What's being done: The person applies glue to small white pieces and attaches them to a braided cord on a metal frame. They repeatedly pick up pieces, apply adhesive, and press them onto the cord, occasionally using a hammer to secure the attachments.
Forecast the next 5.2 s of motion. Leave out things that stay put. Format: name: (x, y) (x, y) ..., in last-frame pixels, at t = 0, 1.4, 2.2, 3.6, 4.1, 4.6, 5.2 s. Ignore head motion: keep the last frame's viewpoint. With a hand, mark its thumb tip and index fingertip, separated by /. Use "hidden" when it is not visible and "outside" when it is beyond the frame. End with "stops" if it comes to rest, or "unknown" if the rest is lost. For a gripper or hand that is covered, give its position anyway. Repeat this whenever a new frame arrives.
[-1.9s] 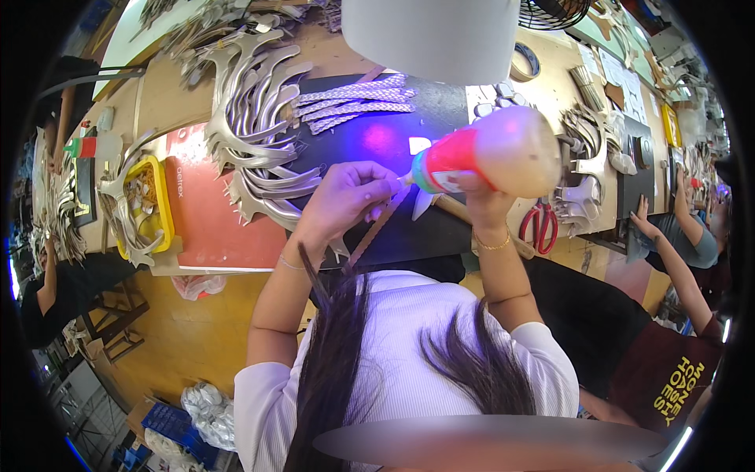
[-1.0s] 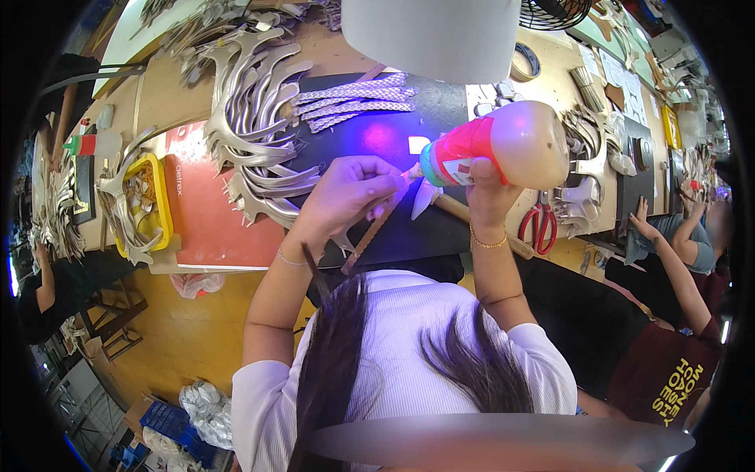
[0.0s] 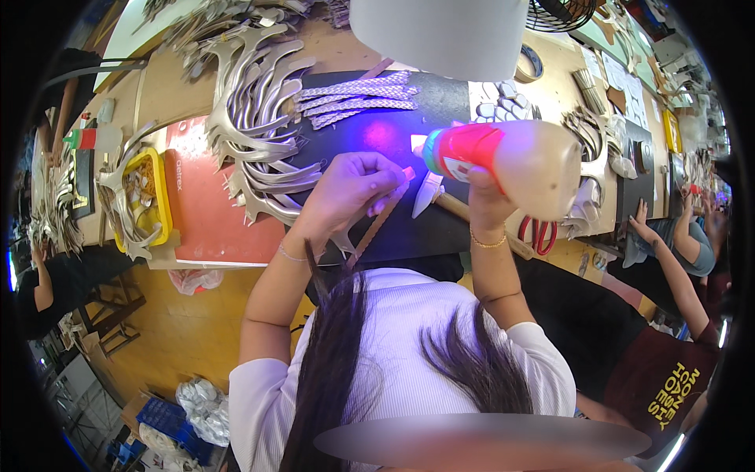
glue bottle with red label: (505, 160) (489, 144) (492, 145) (559, 86) (568, 83) stops
metallic branched strap piece: (268, 205) (271, 206) (270, 205) (270, 207) (266, 206) (262, 204) (175, 215)
braided strip: (374, 230) (374, 230) (374, 230) (374, 230) (374, 230) (377, 243) (357, 227)
left hand: (399, 176)/(401, 177) (403, 177)/(403, 182) (395, 169)/(396, 176) (373, 175)/(366, 149) (366, 211)/(356, 183) (360, 186)/(354, 167) (185, 234)/(169, 211)
right hand: (448, 183)/(484, 132) (440, 156)/(477, 123) (439, 160)/(481, 117) (569, 81)/(565, 71) (444, 158)/(443, 150) (395, 214)/(391, 207) (391, 198)/(381, 189)

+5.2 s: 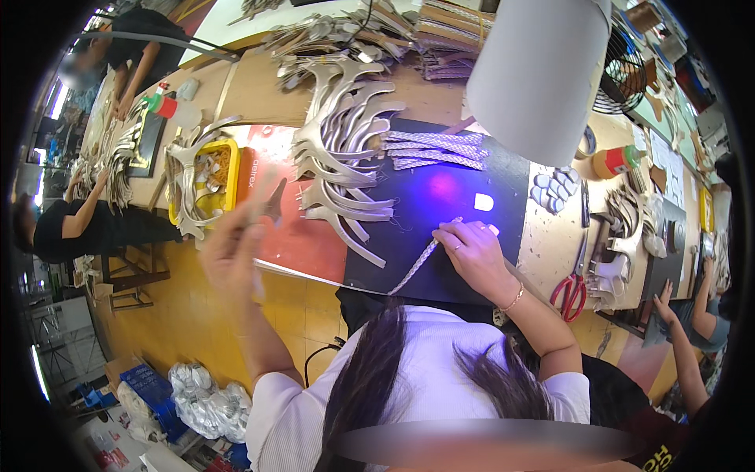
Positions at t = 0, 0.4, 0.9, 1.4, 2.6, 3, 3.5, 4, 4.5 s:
metallic branched strap piece: (257, 206) (249, 132) (251, 151) stops
metallic branched strap piece: (316, 116) (316, 116) (318, 106) (229, 123) (359, 201) stops
braided strip: (419, 262) (420, 266) (420, 261) (441, 265) (473, 243) (471, 239) (435, 248) stops
left hand: (260, 226)/(249, 201) (267, 176)/(274, 162) (343, 175)/(353, 160) (216, 108)/(198, 92) (436, 251)/(446, 232) (435, 247)/(447, 230) (440, 250)/(448, 230) (448, 246)/(451, 229) (448, 243)/(453, 229)
right hand: (447, 245)/(440, 235) (444, 247)/(438, 239) (442, 249)/(437, 237) (439, 268)/(436, 245) (440, 283)/(440, 273) (457, 266)/(465, 260) (451, 267)/(455, 257) (457, 267)/(457, 256) (492, 241)/(495, 225)

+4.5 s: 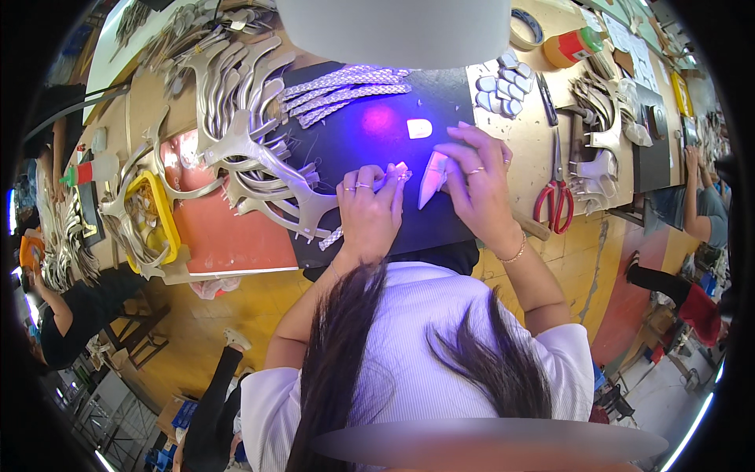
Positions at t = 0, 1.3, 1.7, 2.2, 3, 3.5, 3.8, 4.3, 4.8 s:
small white tab: (419, 127) (412, 168) stops
right hand: (444, 170)/(442, 151) (420, 175)/(418, 167) (418, 177)/(420, 168) (416, 178)/(419, 170) (413, 174)/(416, 168) (411, 171)/(411, 161) (413, 171)/(414, 163) (418, 182)/(411, 175) (449, 201)/(452, 167)

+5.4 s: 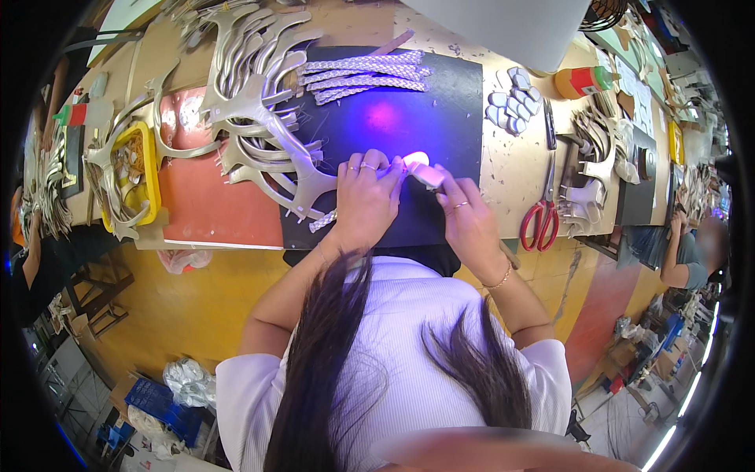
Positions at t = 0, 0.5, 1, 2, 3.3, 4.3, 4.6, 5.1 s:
wooden-handled hammer: (458, 205) (457, 205) (453, 193) (453, 185) (464, 208) (462, 210) (461, 211) (475, 213)
metallic branched strap piece: (281, 137) (281, 137) (281, 137) (280, 137) (302, 201) stops
braided strip: (350, 205) (350, 206) (349, 206) (358, 199) (361, 139) stops
small white tab: (415, 159) (417, 160) hidden hidden (419, 173) hidden hidden (424, 179)
left hand: (397, 179)/(401, 163) (398, 181)/(399, 162) (400, 177)/(399, 163) (288, 196)/(329, 181) (316, 163)/(318, 162) (321, 160)/(324, 154) stops
right hand: (439, 196)/(438, 165) (440, 197)/(437, 167) (437, 182)/(430, 148) (441, 173)/(441, 148) (440, 195)/(434, 159) (437, 200)/(430, 165) (437, 204)/(428, 167) (449, 202)/(451, 167)

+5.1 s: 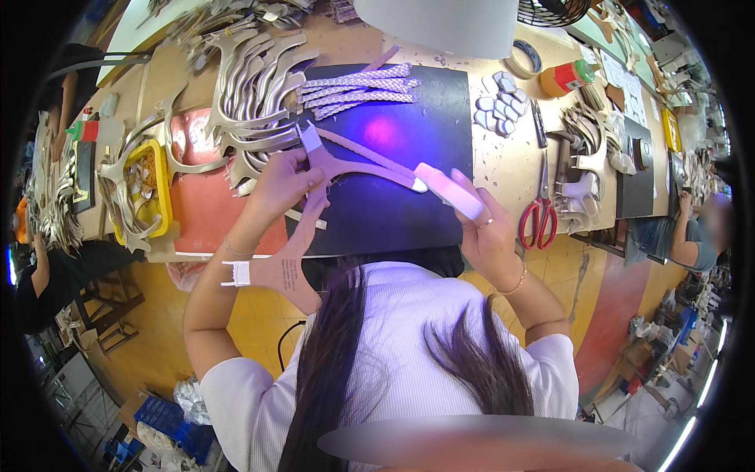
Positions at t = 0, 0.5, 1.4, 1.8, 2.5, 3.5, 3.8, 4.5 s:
wooden-handled hammer: (470, 212) (460, 205) (490, 173) stops
metallic branched strap piece: (309, 214) (307, 204) (332, 228) (354, 221) (328, 219) (611, 158) (604, 151) (604, 151)
braided strip: (362, 151) (362, 148) (426, 214) (441, 216) (445, 179) hidden hidden hidden
small white tab: (420, 185) (424, 169) (433, 127) (459, 121) (469, 97) hidden hidden hidden
left hand: (324, 172)/(328, 170) (323, 167)/(325, 166) (352, 212)/(377, 197) (353, 205)/(377, 212) (376, 195)/(390, 195) (424, 216)/(431, 200) (301, 153)/(302, 136) (235, 136)/(230, 122)
right hand: (444, 204)/(441, 169) (439, 194)/(431, 163) (416, 169)/(413, 177) (442, 158)/(435, 176) (482, 148)/(543, 114) (601, 136)/(605, 142) (589, 118)/(600, 114) (492, 79)/(496, 66)

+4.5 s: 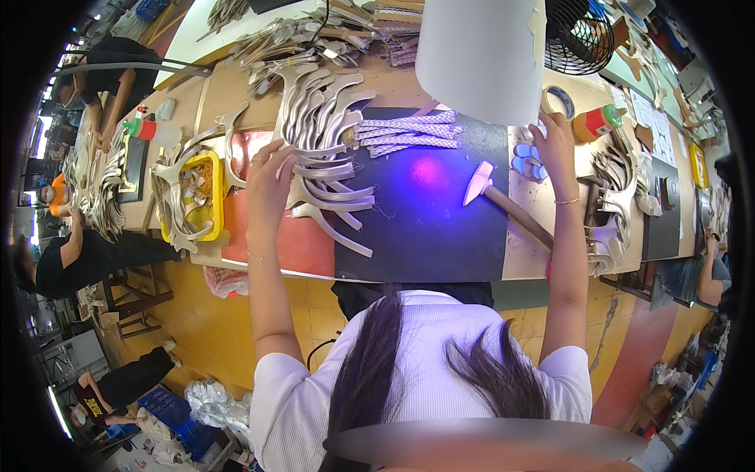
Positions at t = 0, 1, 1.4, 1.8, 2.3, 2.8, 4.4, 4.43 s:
metallic branched strap piece: (287, 112) (172, 113) (212, 100) (195, 97) (45, 320) (202, 227) (362, 171) (362, 172)
braided strip: hidden (405, 107) (317, 158) (254, 140) (258, 174) (390, 113) (387, 237) (387, 238)
left hand: (294, 161)/(289, 148) (108, 143)/(120, 123) (165, 102)/(178, 89) (126, 120)/(139, 104) unknown
right hand: (529, 125)/(533, 113) (439, 126)/(442, 120) (346, 152)/(336, 143) (286, 130)/(286, 124) (287, 178)/(288, 170) (427, 137)/(424, 128) (431, 247)/(425, 238) (432, 247)/(425, 238)

